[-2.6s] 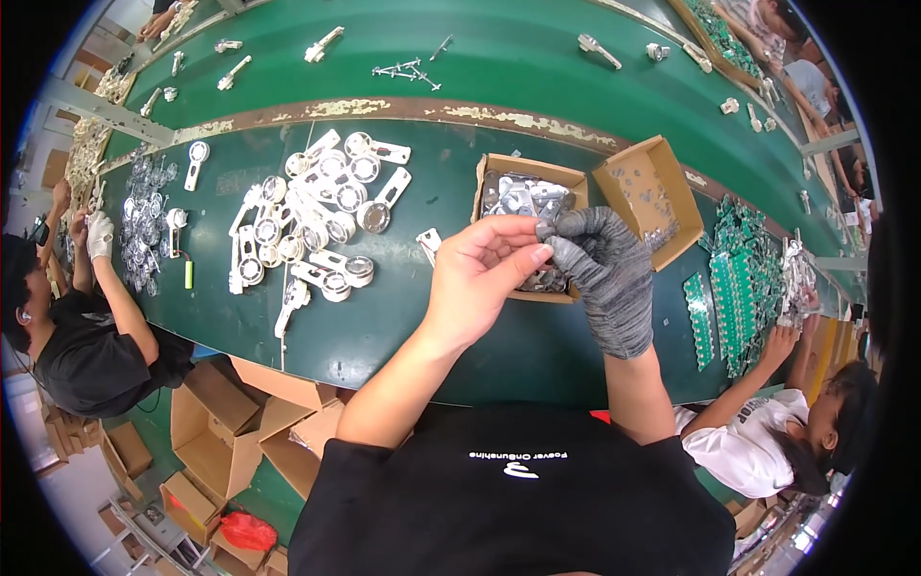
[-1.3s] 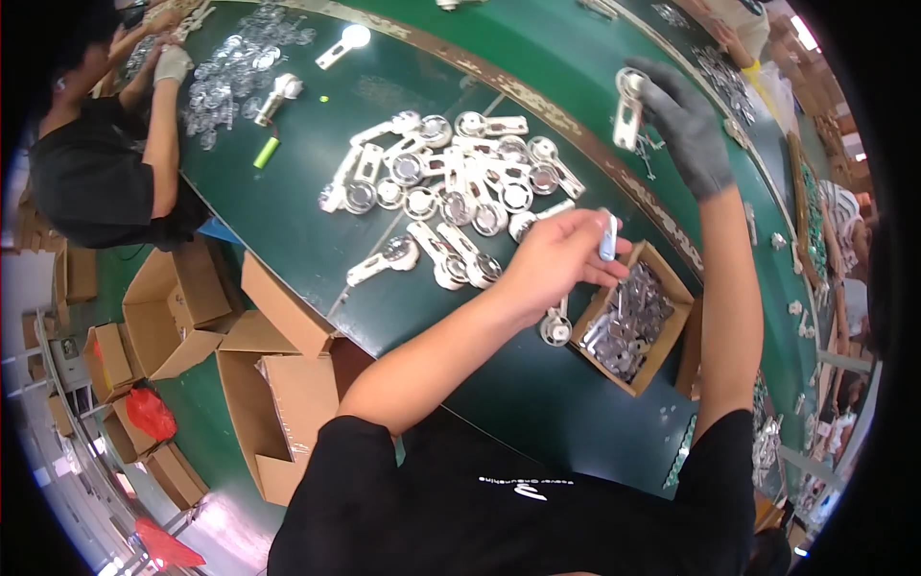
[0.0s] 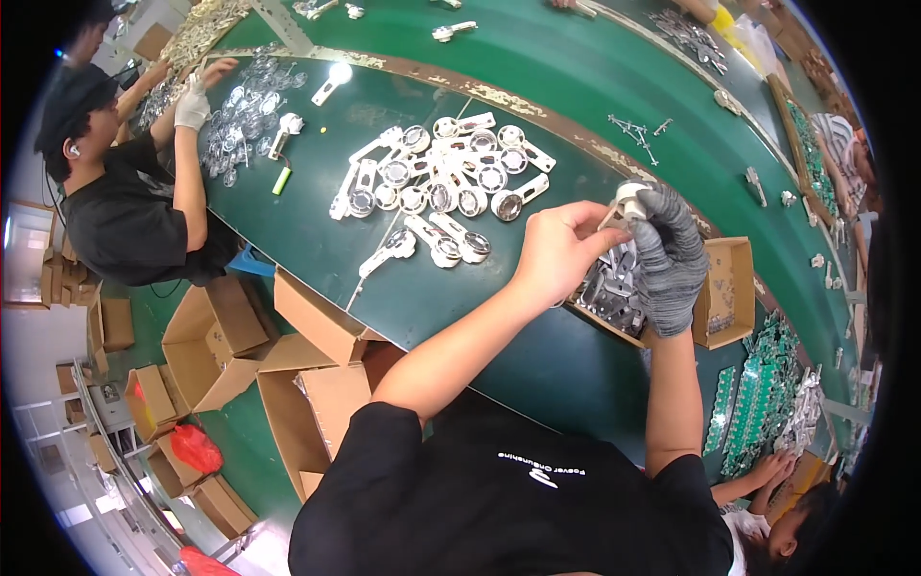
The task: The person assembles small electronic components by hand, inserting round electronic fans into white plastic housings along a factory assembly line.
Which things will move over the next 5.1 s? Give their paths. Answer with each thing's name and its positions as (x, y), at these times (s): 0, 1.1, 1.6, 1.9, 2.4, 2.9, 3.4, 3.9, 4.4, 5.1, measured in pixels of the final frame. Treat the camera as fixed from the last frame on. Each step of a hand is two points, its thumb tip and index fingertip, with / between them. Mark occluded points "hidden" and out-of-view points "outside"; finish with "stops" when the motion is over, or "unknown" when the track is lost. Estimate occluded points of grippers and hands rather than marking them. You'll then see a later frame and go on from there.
white plastic fan housing: (627, 203) (772, 143) stops
white fan housing with chrome cover: hidden (608, 78) (608, 78) (608, 78) (608, 78) (608, 78) (608, 78) (608, 99) (701, 177) (701, 177)
white plastic fan housing: hidden (560, 51) (560, 51) (560, 51) (560, 51) (560, 51) (560, 51) (560, 51) (560, 51) (611, 118)
chrome handle cover: hidden hidden hidden (669, 274) (654, 278) (646, 260) (597, 225) (589, 223) (583, 218) (575, 206)
left hand: (622, 240)/(619, 224) (632, 254)/(642, 239) (630, 267)/(633, 253) (655, 283)/(665, 271) (642, 291)/(658, 268) (637, 291)/(650, 259) (599, 246)/(603, 228) (587, 237)/(591, 219) (583, 228)/(584, 218) (557, 184)/(585, 199)
right hand: (635, 225)/(643, 199) (648, 324)/(651, 311) (654, 328)/(659, 324) (675, 320)/(679, 315) (657, 290)/(664, 281) (646, 272)/(654, 262) (655, 195)/(655, 186) (611, 106)/(620, 89) (638, 99)/(624, 65) (617, 116)/(607, 91)

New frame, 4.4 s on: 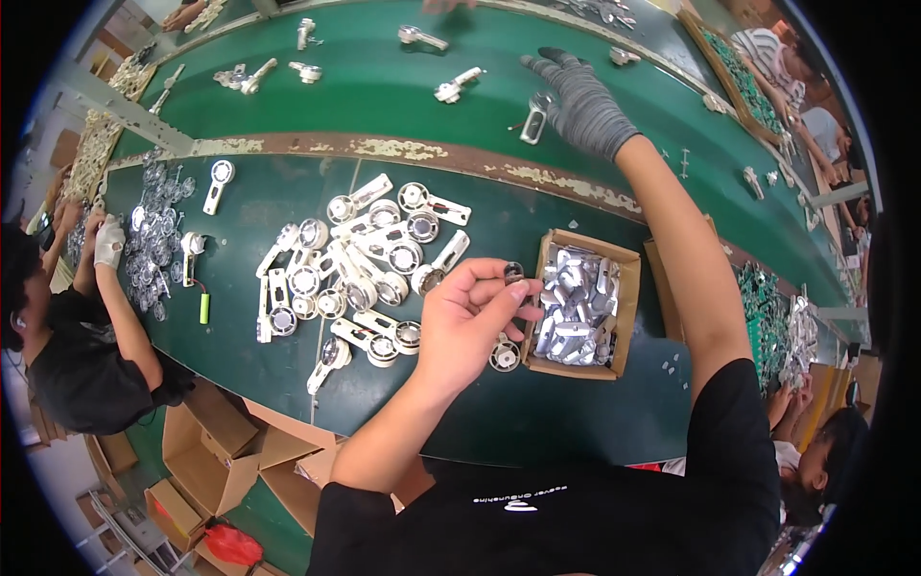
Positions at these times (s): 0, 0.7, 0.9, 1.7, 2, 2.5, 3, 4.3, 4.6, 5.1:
white plastic fan housing: (458, 85) (518, 162) (524, 244) (497, 257) (501, 249) (500, 250) (486, 245) (705, 292) (708, 356) (702, 381)
chrome handle cover: (514, 275) (502, 262) (513, 269) hidden hidden hidden hidden (577, 328) hidden hidden
left hand: (517, 287)/(516, 273) (474, 248)/(511, 247) (479, 245)/(523, 252) (519, 284)/(517, 267) (528, 280)/(524, 255) (526, 279)/(523, 255) (511, 270)/(513, 248) (561, 335)/(573, 322) (564, 312)/(574, 300) (552, 319)/(564, 301)
right hand: (545, 97)/(520, 63) (524, 150)/(506, 115) (533, 236)/(520, 182) (511, 264)/(490, 218) (510, 250)/(498, 197) (509, 253)/(500, 203) (495, 249)/(485, 196) (711, 280)/(721, 244) (711, 354)/(720, 329) (705, 383)/(707, 359)

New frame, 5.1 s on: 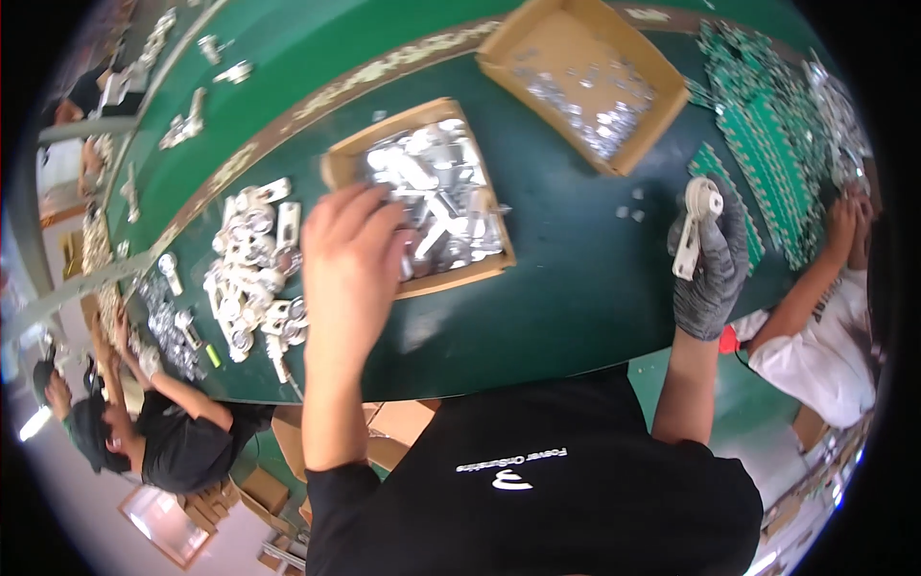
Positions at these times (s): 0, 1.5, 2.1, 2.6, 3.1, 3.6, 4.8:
white plastic fan housing: (695, 223) (674, 227) (656, 232) (584, 234) (574, 234) (560, 234) (537, 251)
left hand: (401, 231)/(400, 205) (500, 241)/(532, 207) (505, 246)/(516, 227) (553, 260)/(562, 240) (537, 264)/(541, 243) (532, 267)/(525, 244) (541, 283)/(526, 243)
right hand: (708, 222)/(707, 180) (680, 224)/(695, 187) (663, 229)/(683, 190) (589, 236)/(607, 188) (576, 236)/(593, 180) (559, 248)/(580, 195) (547, 272)/(549, 201)

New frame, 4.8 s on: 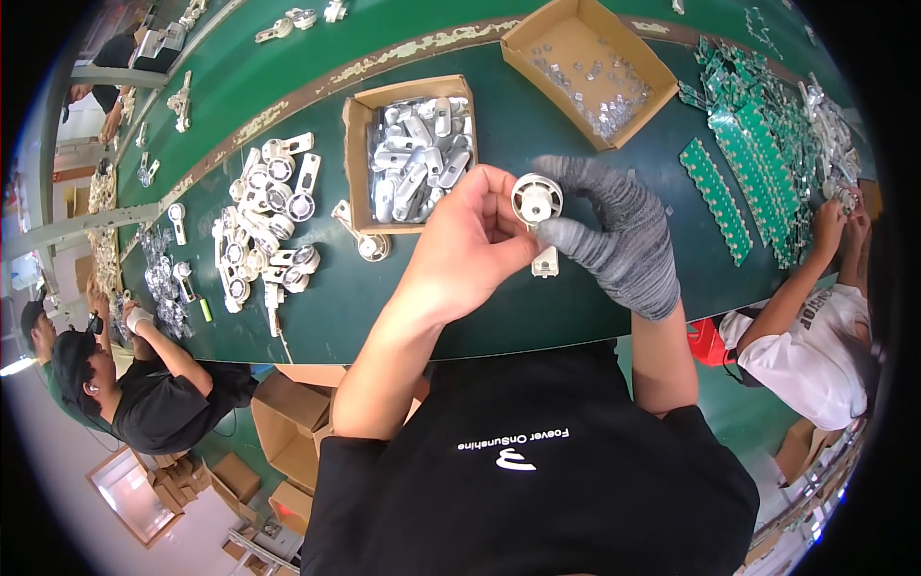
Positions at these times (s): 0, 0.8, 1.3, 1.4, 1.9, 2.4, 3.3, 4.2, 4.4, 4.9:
white plastic fan housing: (538, 216) (516, 203) (513, 203) (518, 198) (530, 190) (518, 195) (271, 15) stops
white plastic fan housing: hidden hidden hidden hidden hidden hidden outside outside (335, 145) (412, 274)
left hand: (540, 239)/(529, 201) (514, 222)/(508, 182) (521, 220)/(509, 182) (525, 222)/(512, 184) (532, 227)/(516, 173) (528, 228)/(530, 198) (373, 31)/(344, 31) (397, 5)/(410, 1) (342, 169)/(345, 128) (410, 271)/(385, 257)
right hand: (547, 223)/(552, 160) (546, 249)/(546, 224) (536, 248)/(543, 224) (534, 248)/(541, 225) (537, 242)/(552, 220) (539, 241)/(548, 221) (564, 214)/(571, 192) (577, 192)/(580, 181) (602, 148)/(607, 128) (599, 91)/(605, 86)

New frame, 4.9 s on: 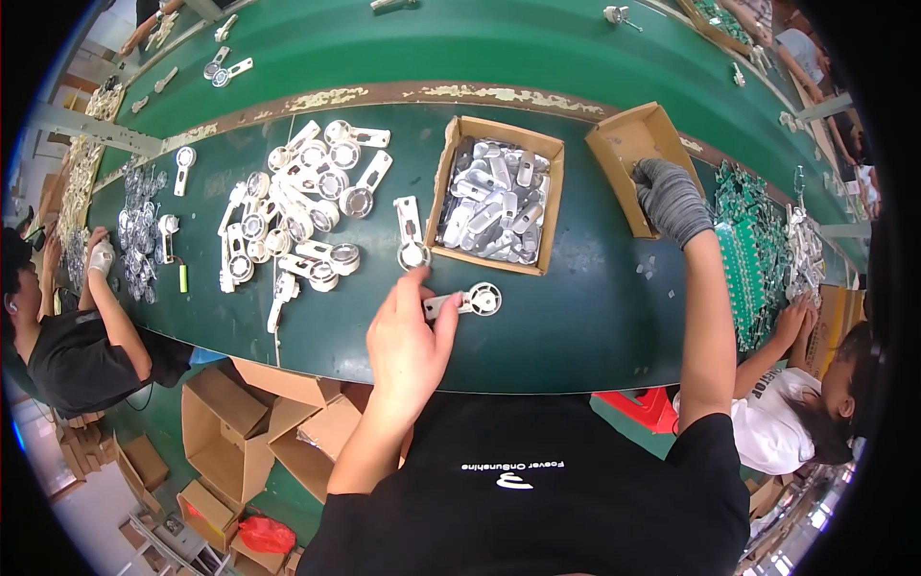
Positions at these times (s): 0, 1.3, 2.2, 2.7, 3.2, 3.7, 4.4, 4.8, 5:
chrome handle cover: hidden (574, 212) (571, 231) (564, 224) (556, 225) (558, 211) (559, 219) (496, 165) (416, 150)
left hand: (454, 299)/(430, 279) (571, 224)/(573, 201) (561, 249)/(569, 224) (551, 242)/(564, 218) (544, 239)/(549, 228) (547, 222)/(552, 212) (562, 234)/(561, 211) (477, 156)/(479, 154) (404, 145)/(410, 135)
right hand: (636, 185)/(641, 182) (604, 221)/(599, 222) (582, 233)/(583, 227) (578, 239)/(577, 218) (575, 249)/(568, 225) (576, 230)/(581, 216) (576, 219)/(561, 211) (552, 164)/(541, 169) (569, 12)/(576, 16)

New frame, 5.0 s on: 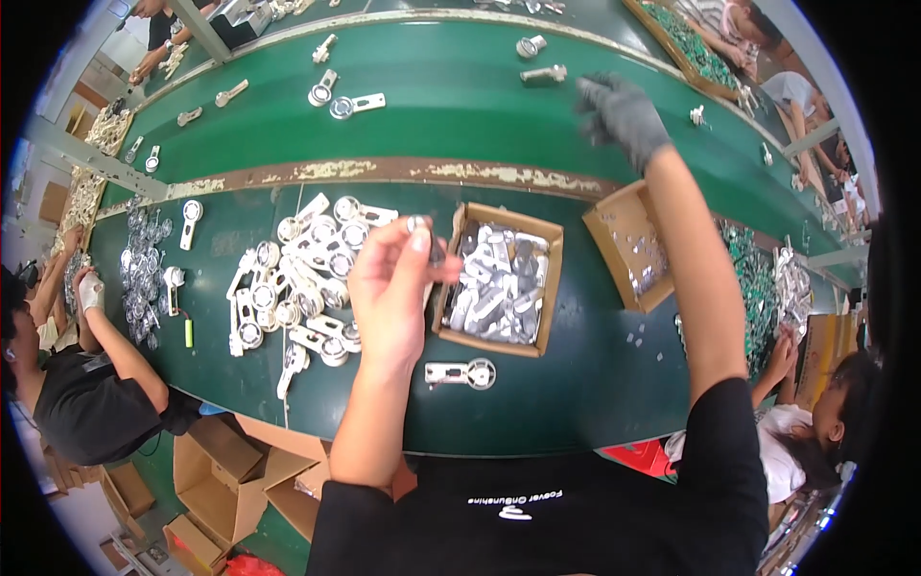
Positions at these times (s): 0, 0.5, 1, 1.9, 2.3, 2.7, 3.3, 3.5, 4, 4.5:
white plastic fan housing: (544, 73) (519, 101) (584, 93) (643, 90) stops
white plastic fan housing: (355, 105) (355, 105) (355, 105) (428, 201) (453, 231) (456, 228) (542, 251) (565, 163) (594, 94) (594, 94)
cardboard box of small silver buttons: (630, 248) (630, 248) (630, 248) (630, 248) (630, 248) (630, 248) (630, 248) (630, 248) (638, 216) (660, 222)
left hand: (417, 236)/(422, 224) (429, 233)/(435, 222) (437, 228)/(444, 211) (400, 213)/(444, 210) (428, 222)/(469, 232) (470, 250)/(472, 242) (518, 270)/(510, 260) (549, 194)/(535, 185) (494, 243)/(468, 201) (441, 287)/(429, 291)
right hand: (573, 86)/(578, 87) (525, 83)/(527, 75) (547, 90)/(560, 59) (440, 196)/(410, 159) (451, 246)/(428, 205) (461, 256)/(431, 217) (556, 269)/(549, 218) (658, 219)/(677, 190) (683, 241)/(689, 233) (699, 239)/(695, 243)

